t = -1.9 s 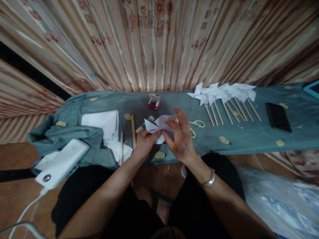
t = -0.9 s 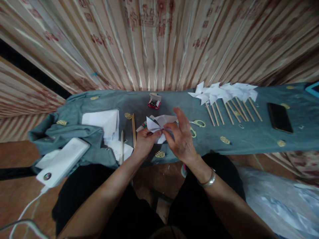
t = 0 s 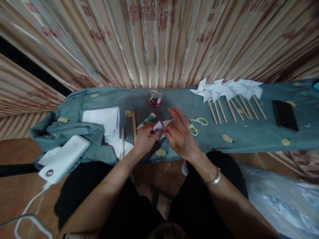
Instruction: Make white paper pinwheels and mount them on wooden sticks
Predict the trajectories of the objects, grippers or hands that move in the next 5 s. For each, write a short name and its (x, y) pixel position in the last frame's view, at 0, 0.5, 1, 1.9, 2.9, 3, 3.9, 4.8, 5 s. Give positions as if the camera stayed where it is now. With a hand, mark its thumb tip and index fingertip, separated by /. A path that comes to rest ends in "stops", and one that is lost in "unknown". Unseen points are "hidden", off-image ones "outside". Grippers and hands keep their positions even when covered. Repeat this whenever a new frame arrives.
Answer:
white paper pinwheel: (162, 128) (155, 122) (161, 126) (167, 131) (166, 132) (166, 132) (167, 133) (151, 118) (151, 119)
left hand: (162, 131)/(162, 134) (158, 124)/(156, 122) (163, 130)/(162, 126) (166, 136)/(167, 134) (168, 135)/(168, 132) (168, 135)/(168, 132) (169, 134)/(170, 132) (152, 120)/(150, 121) (153, 121)/(151, 120)
right hand: (166, 131)/(163, 134) (179, 125)/(176, 125) (182, 118)/(178, 115) (168, 125)/(169, 129) (169, 129)/(169, 128) (168, 129)/(169, 128) (169, 130)/(169, 131) (182, 122)/(177, 122) (177, 123)/(173, 124)

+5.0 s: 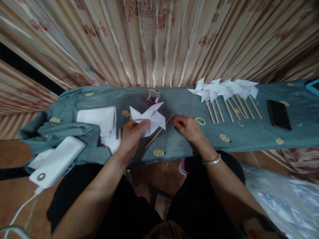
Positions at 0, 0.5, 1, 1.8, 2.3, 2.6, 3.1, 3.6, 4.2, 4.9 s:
white paper pinwheel: (149, 119) (150, 119) (156, 124) (162, 131) (162, 131) (162, 131) (162, 131) (163, 131) (159, 131) (166, 135)
small metal thumbtack: hidden hidden (171, 130) (165, 132) (165, 131) (165, 131) (165, 132) (165, 132) (161, 131) (167, 134)
left hand: (151, 121)/(149, 121) (151, 122)/(149, 121) (158, 125)/(156, 125) (165, 132)/(163, 131) (165, 133)/(164, 131) (165, 133)/(164, 131) (165, 133)/(165, 131) (165, 134)/(165, 131) (163, 132)/(162, 128) (172, 137)/(166, 133)
right hand: (175, 123)/(171, 124) (173, 130)/(169, 131) (173, 132)/(171, 132) (167, 133)/(165, 132) (167, 134)/(166, 133) (167, 133)/(166, 132) (166, 133)/(166, 133) (166, 133)/(166, 133) (164, 131)/(167, 121) (168, 136)/(173, 115)

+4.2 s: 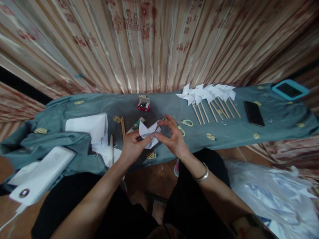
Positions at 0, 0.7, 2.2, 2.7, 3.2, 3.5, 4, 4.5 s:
white paper pinwheel: (150, 135) (156, 138) stops
left hand: (153, 136)/(153, 132) (161, 139)/(156, 136) (157, 136)/(153, 136) (154, 136)/(153, 136) (155, 137)/(153, 133) stops
right hand: (154, 135)/(157, 125) (158, 139)/(162, 120) (154, 136)/(160, 124) (154, 137)/(160, 125) (155, 137)/(160, 125) (154, 137)/(158, 127) stops

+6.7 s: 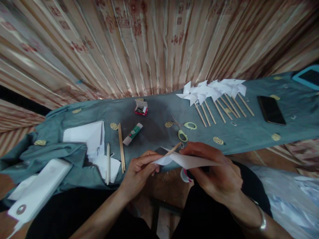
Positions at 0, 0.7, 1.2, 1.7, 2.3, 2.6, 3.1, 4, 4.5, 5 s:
white paper pinwheel: (177, 160) (178, 161) (177, 162) (177, 161) (176, 163) (175, 164) (175, 164) (176, 164) (177, 152) (175, 151)
wooden stick: (165, 156) (170, 155) (170, 156) (170, 156) (167, 157) (167, 157) (167, 158) (167, 159) (161, 160) (158, 162)
left hand: (160, 161)/(165, 165) (162, 164)/(166, 168) (162, 166)/(164, 172) (161, 165)/(164, 172) (160, 166)/(163, 161) (160, 165)/(162, 161) (161, 164)/(161, 161) (162, 164)/(161, 164) (163, 164)/(162, 163) (161, 168)/(159, 163)
right hand: (188, 161)/(184, 146) (190, 160)/(184, 145) (190, 162)/(186, 144) (191, 162)/(187, 145) (189, 163)/(186, 147) (188, 163)/(182, 149) (189, 164)/(184, 148) (189, 163)/(185, 148) (182, 151)/(184, 140) (176, 152)/(180, 139)

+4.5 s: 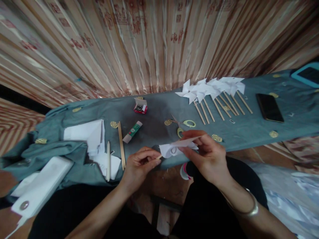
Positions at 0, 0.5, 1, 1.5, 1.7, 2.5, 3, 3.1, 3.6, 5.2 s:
white paper pinwheel: (176, 148) (174, 148) (159, 166) (155, 166) (154, 162) stops
wooden stick: (160, 157) (157, 158) (150, 181) (150, 188) (150, 184) (149, 201) stops
left hand: (163, 160)/(161, 159) (160, 164)/(158, 160) (152, 187)/(150, 180) (153, 190)/(151, 183) (153, 185)/(151, 179) (155, 187)/(156, 178) (155, 186)/(155, 180) (155, 186)/(155, 180) (155, 186)/(155, 179) (150, 193)/(159, 195)
right hand: (181, 147)/(183, 137) (175, 148)/(178, 136) (158, 170)/(161, 155) (153, 170)/(154, 158) (154, 166)/(152, 155) (154, 164)/(152, 156) (153, 162)/(151, 155) (154, 162)/(151, 156) (153, 163)/(152, 155) (155, 161)/(156, 155)

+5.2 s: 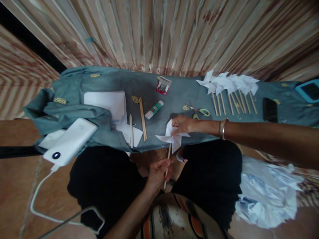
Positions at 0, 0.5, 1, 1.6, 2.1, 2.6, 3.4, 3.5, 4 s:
white paper pinwheel: (172, 135) (172, 136) (172, 136) (174, 135) (173, 136) (173, 136) (173, 135) (173, 135) (179, 118)
wooden stick: (167, 164) (171, 165) (175, 164) (174, 167) (173, 165) (172, 164) (168, 164) (168, 164) (173, 152)
left hand: (171, 159)/(174, 163) (174, 158)/(177, 165) (177, 159)/(179, 168) (179, 162)/(179, 165) (177, 161)/(177, 162) (176, 159)/(177, 163) (172, 158)/(173, 163) (172, 158)/(173, 162) (178, 146)/(178, 148)
right hand: (171, 137)/(172, 133) (172, 136)/(172, 133) (171, 138)/(169, 135) (173, 138)/(173, 134) (172, 136)/(177, 131) (173, 135)/(176, 131) (173, 136)/(178, 132) (172, 137)/(178, 132) (193, 99)/(189, 105)

